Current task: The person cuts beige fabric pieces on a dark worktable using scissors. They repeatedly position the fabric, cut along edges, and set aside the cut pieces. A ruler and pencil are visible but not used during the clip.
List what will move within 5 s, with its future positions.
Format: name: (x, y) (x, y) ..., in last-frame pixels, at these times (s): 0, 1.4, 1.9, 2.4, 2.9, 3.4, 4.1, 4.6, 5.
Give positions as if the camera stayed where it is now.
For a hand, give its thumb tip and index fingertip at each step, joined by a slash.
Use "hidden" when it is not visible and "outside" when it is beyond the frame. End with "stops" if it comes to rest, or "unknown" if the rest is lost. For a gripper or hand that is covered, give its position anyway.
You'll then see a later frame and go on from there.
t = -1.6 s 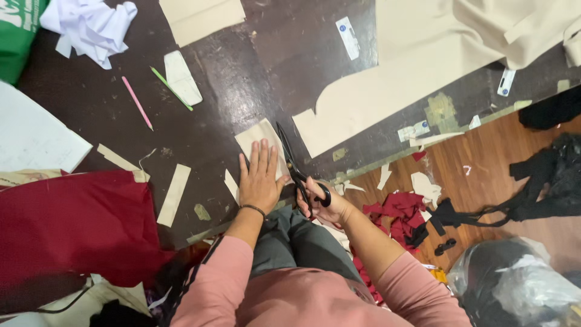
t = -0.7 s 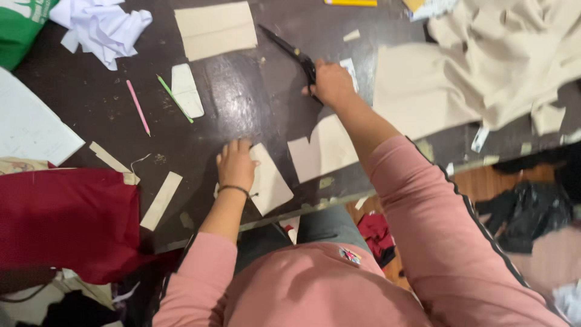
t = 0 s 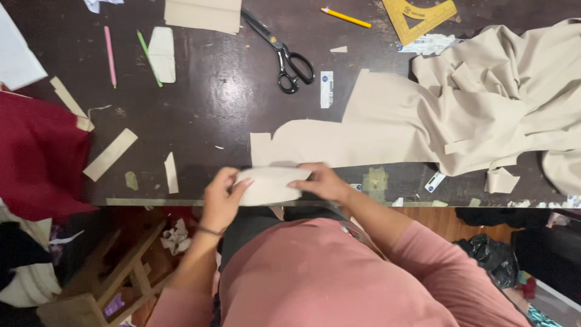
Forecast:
beige fabric rectangle: (271, 185) (307, 151) (317, 147) (319, 31) (205, 71) stops
left hand: (249, 180)/(243, 174) (279, 151)/(277, 149) (278, 151)/(275, 149) (279, 154)/(276, 149) (282, 155)/(279, 151) (280, 155)/(276, 150) (282, 153)/(278, 152) stops
right hand: (290, 188)/(290, 180) (335, 145)/(337, 144) (357, 132)/(358, 130) (316, 44)/(316, 38) (304, 97)/(316, 100) (332, 152)/(337, 146) (336, 156)/(342, 154) stops

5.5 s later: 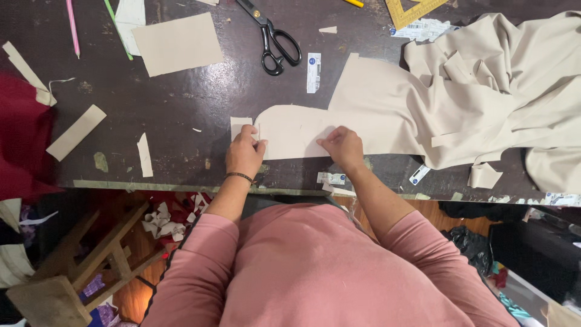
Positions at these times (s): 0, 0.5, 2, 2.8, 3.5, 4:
black tailor scissors: (263, 22) (264, 21) (266, 190) (264, 176) (255, 181) (334, 203)
small notched beige fabric scrap: hidden hidden hidden (251, 146) (222, 143) (217, 143)
left hand: (264, 143)/(255, 134) (233, 166)/(242, 153) (252, 161)/(251, 127) (251, 162)/(250, 127) (218, 163)/(214, 127) (296, 150)/(309, 136)
right hand: (322, 143)/(328, 140) (273, 62)/(282, 47) (254, 215)/(264, 222) (250, 193)/(261, 205) (239, 195)/(257, 204) (320, 222)/(325, 230)

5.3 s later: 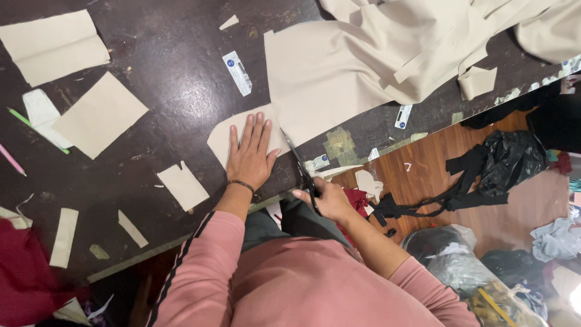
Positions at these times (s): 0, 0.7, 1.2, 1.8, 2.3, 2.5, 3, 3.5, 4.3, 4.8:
black tailor scissors: (302, 169) (295, 155) (296, 158) (297, 184) (296, 184) (291, 179) (284, 177) (264, 168) (252, 159) (250, 156)
beige fabric rectangle: hidden hidden (238, 158) (232, 165) (232, 165) (232, 165) (231, 166) (228, 168) stops
left hand: (280, 150)/(270, 121) (280, 149)/(269, 121) (259, 180)/(268, 153) (256, 180)/(221, 150) stops
right hand: (295, 193)/(314, 197) (283, 176)/(302, 180) (298, 187)/(313, 193) (298, 213)/(320, 202) (298, 212)/(319, 203) (294, 206)/(314, 199) (289, 201)/(307, 194) (263, 197)/(289, 187) (253, 184)/(274, 176) (250, 181)/(269, 179)

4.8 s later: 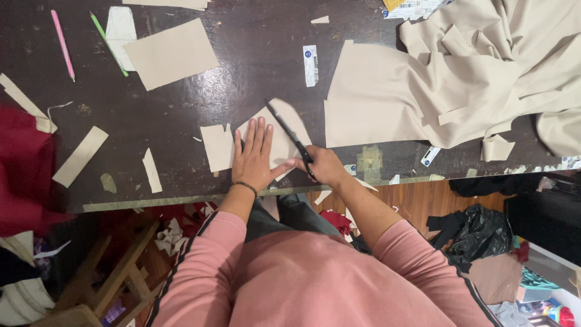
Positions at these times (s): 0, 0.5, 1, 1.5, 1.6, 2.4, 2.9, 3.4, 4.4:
black tailor scissors: (296, 140) (330, 159) (315, 196) (301, 207) (298, 206) (303, 202) (302, 195) (299, 190) (287, 141)
beige fabric rectangle: (268, 144) (279, 132) (263, 133) (266, 132) (266, 133) (266, 133) (272, 144) (271, 142) (262, 134)
curved beige fabric offcut: (292, 121) (316, 112) stops
left hand: (293, 164)/(271, 125) (264, 144)/(275, 136) (281, 170)/(277, 164) (277, 161)/(274, 161) (276, 161)/(274, 161) (275, 164)/(273, 162) (284, 168)/(275, 129) stops
right hand: (290, 163)/(304, 168) (319, 185)/(336, 192) (313, 219)/(316, 228) (299, 229)/(299, 238) (296, 229)/(297, 237) (300, 214)/(297, 228) (306, 214)/(296, 227) (302, 207)/(294, 220) (294, 151)/(287, 172)

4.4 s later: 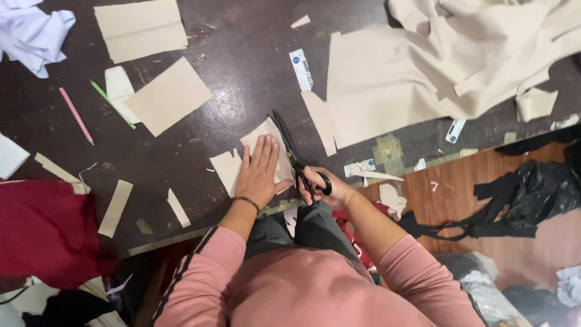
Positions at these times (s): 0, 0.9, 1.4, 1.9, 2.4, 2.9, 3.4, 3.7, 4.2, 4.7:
black tailor scissors: (291, 158) (300, 130) (248, 65) (222, 50) stops
beige fabric rectangle: (269, 153) (230, 107) (170, 92) stops
long beige fabric panel: (383, 84) (383, 84) (383, 84) (383, 84) (381, 82) (362, 121) (351, 167) (320, 118) (323, 151) (324, 138)
small notched beige fabric scrap: (226, 170) (226, 170) (228, 169) (130, 217) (141, 217) stops
curved beige fabric offcut: (320, 120) (320, 120) (320, 120) (308, 153) hidden hidden hidden (297, 12) stops
left hand: (295, 183)/(277, 142) (208, 108)/(199, 108) (243, 190)/(244, 168) (172, 200)/(166, 186) (343, 148)/(347, 137) (260, 206)/(262, 199) (197, 209)/(199, 198) (168, 239)/(174, 227) (239, 226)/(240, 224) (221, 172)/(217, 174)
right hand: (303, 164)/(301, 185) (298, 154)/(313, 161) (243, 106)/(259, 80) (311, 175)/(309, 167) (422, 200)/(425, 191) (427, 136)/(423, 128) (492, 96)/(481, 86) (510, 93)/(498, 88) (434, 140)/(428, 139) (426, 97)/(430, 92)

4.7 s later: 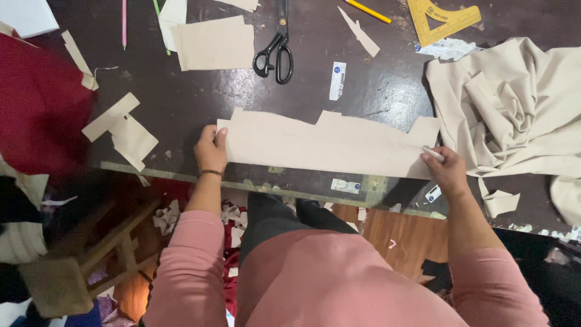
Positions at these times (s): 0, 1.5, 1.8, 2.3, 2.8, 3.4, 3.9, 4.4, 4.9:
yellow L-shaped ruler: (425, 18) (425, 18) (425, 18) (425, 18) (425, 18) outside (386, 7) (248, 181) (240, 182)
yellow pencil: (369, 11) (369, 11) (369, 11) (369, 11) (369, 11) outside (398, 16) hidden hidden
long beige fabric panel: (327, 145) (319, 139) stops
left hand: (224, 130)/(219, 131) (224, 142)/(210, 129) (221, 145)/(222, 125) (170, 123)/(174, 117) (199, 139)/(208, 129) (219, 150)/(219, 133) (220, 146)/(215, 139) (219, 140)/(215, 127) (229, 149)/(230, 133)
right hand: (425, 152)/(429, 150) (391, 137)/(400, 129) (282, 108)/(279, 104) (186, 61)/(193, 54) (304, 58)/(304, 54) outside (390, 22)/(403, 15) (235, 220)/(245, 202) (232, 223)/(234, 202)

